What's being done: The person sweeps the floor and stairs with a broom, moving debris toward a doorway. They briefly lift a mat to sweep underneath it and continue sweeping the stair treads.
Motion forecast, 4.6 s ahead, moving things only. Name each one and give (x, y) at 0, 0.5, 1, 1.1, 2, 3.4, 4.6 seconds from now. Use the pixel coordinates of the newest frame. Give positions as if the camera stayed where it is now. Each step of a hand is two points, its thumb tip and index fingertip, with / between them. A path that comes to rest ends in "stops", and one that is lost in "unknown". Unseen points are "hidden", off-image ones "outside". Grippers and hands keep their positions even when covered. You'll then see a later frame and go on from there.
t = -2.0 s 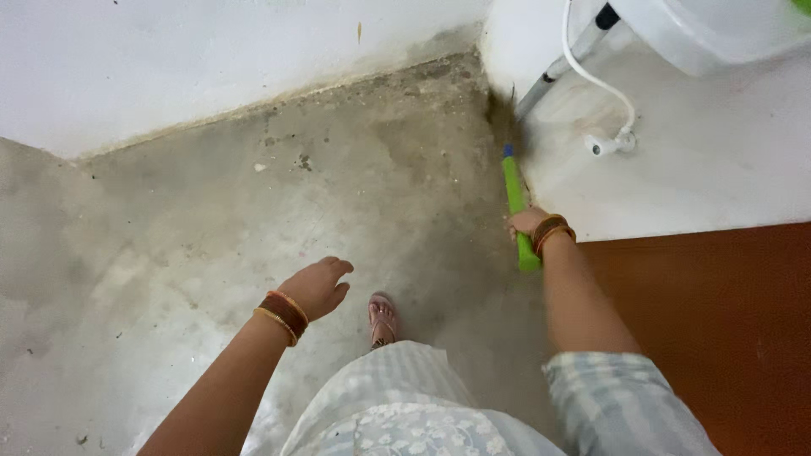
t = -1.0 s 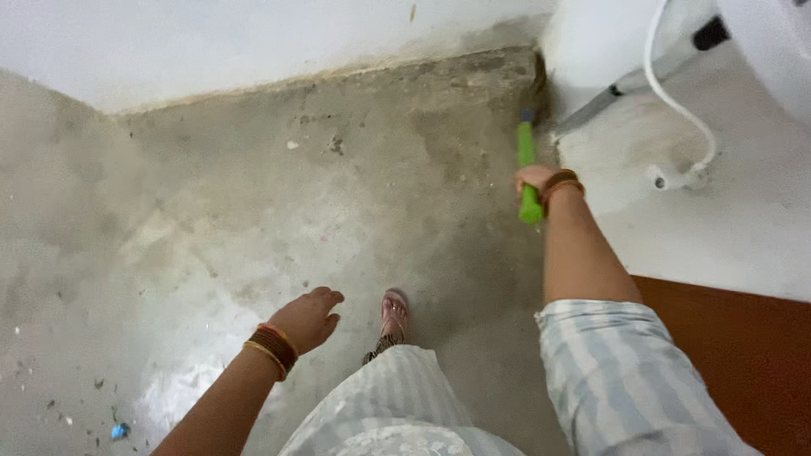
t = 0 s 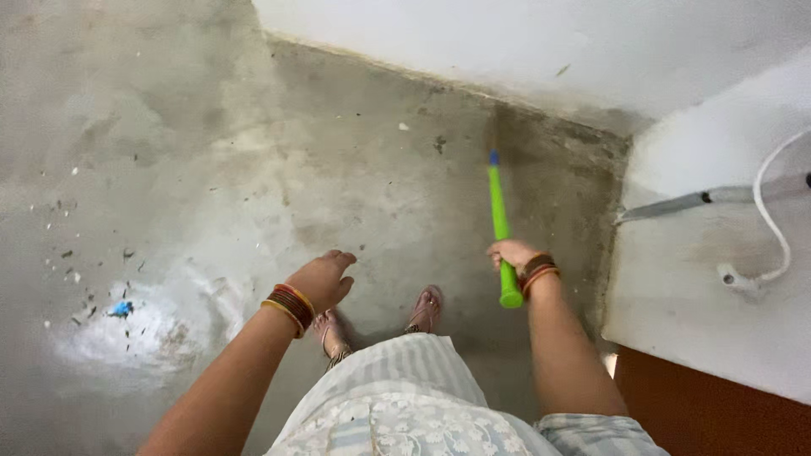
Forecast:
grass broom with green handle: (497, 200) (313, 224) (331, 185) (350, 215) (284, 151) (279, 40) outside
left hand: (348, 280)/(353, 259) (270, 314)/(273, 291) (262, 296)/(268, 276) (261, 290)/(267, 275) (202, 270)/(212, 259) (241, 95)/(249, 102) (177, 1)/(174, 9)
right hand: (489, 251)/(492, 251) (324, 277)/(327, 278) (330, 242)/(332, 243) (327, 259)/(329, 261) (305, 212)/(311, 215) (280, 72)/(283, 72) outside

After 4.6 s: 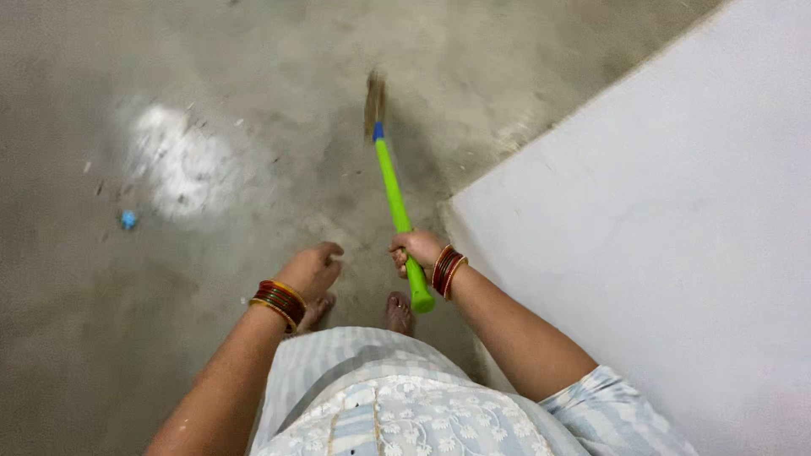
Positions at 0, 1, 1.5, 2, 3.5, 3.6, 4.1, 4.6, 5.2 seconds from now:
grass broom with green handle: (390, 181) (257, 384) (324, 226) outside (462, 291) (471, 256) (468, 168) (333, 332) (202, 214)
left hand: (339, 263)/(339, 250) outside outside outside/(268, 455) (390, 346)/(379, 339) (389, 355)/(381, 348) (399, 352)/(387, 341) (357, 347)/(347, 336) (198, 373)/(200, 357)
right hand: (392, 245)/(397, 246) (294, 371)/(302, 371) (350, 256)/(358, 251) outside/(326, 454) (496, 278)/(507, 278) (503, 242)/(511, 247) (492, 210)/(495, 207) (386, 339)/(391, 334) (251, 267)/(262, 258)

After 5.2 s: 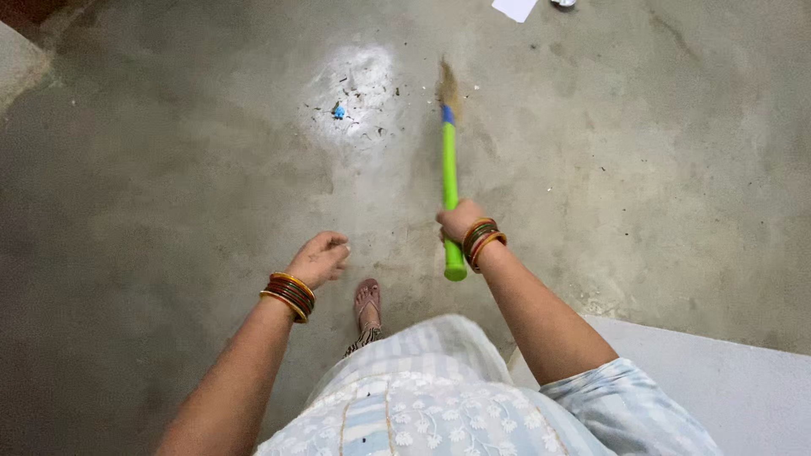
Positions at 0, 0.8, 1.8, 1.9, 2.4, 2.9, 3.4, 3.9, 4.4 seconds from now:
grass broom with green handle: (449, 160) (307, 154) (435, 104) (389, 128) (381, 183) (610, 156) (565, 207) (584, 96) (369, 53)
left hand: (345, 249)/(346, 240) (246, 290)/(250, 287) (374, 205)/(372, 201) (361, 208)/(359, 203) (318, 251)/(317, 247) (434, 208)/(427, 200) (535, 207)/(529, 195) (498, 159)/(487, 152) (389, 80)/(385, 83)
right hand: (439, 218)/(445, 219) (319, 184)/(324, 187) (447, 162)/(449, 168) (411, 176)/(413, 184) (399, 208)/(403, 212) (595, 189)/(593, 195) (567, 244)/(566, 252) (575, 151)/(575, 157) (400, 91)/(407, 101)

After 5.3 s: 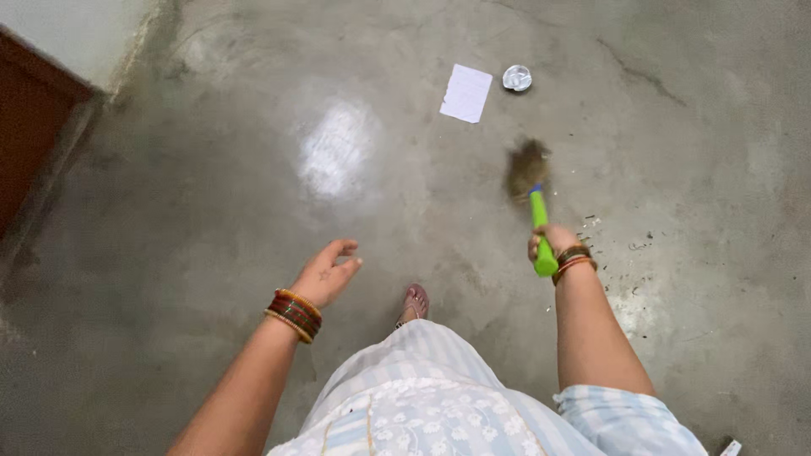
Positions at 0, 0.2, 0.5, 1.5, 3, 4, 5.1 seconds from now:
grass broom with green handle: (539, 210) (536, 153) (396, 120) (461, 35) outside outside outside
left hand: (356, 264)/(354, 247) (383, 219)/(382, 203) (378, 186)/(380, 171) (319, 64)/(328, 66) outside outside outside
right hand: (534, 229)/(536, 233) (512, 197)/(510, 202) (421, 180)/(423, 182) (437, 79)/(440, 89) outside outside outside

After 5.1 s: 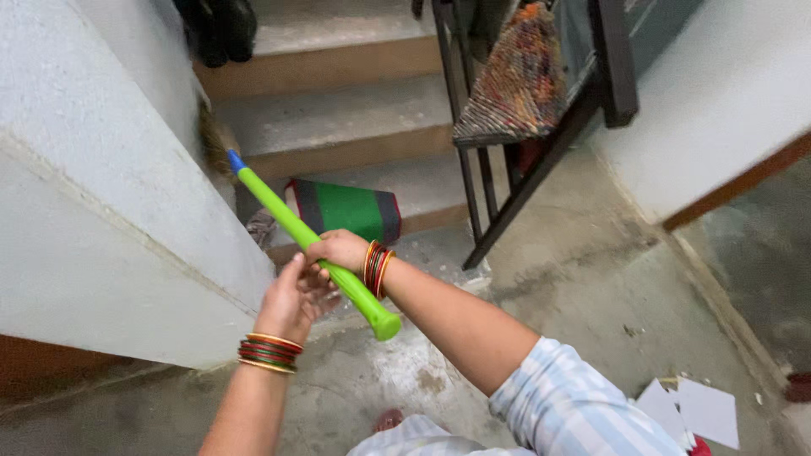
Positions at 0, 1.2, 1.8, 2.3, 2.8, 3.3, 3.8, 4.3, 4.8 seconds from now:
grass broom with green handle: (286, 218) (351, 36) outside outside outside outside outside outside outside
left hand: (298, 256)/(319, 263) (365, 71)/(373, 82) outside outside outside outside outside outside outside
right hand: (308, 257)/(312, 262) (371, 66)/(375, 77) outside outside outside outside outside outside outside

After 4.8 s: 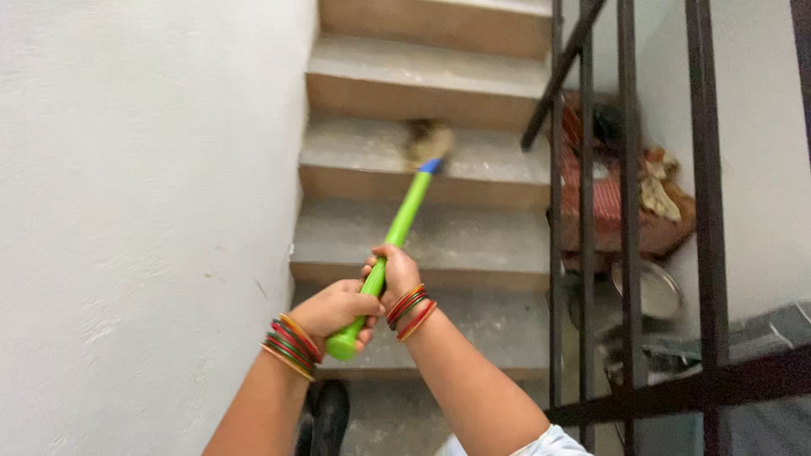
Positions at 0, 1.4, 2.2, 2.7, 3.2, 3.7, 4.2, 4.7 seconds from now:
grass broom with green handle: (405, 215) (361, 30) outside outside outside outside outside outside
left hand: (381, 308)/(375, 311) (400, 64)/(393, 74) outside outside outside outside outside outside
right hand: (378, 251)/(377, 256) (333, 67)/(338, 71) outside outside outside outside outside outside

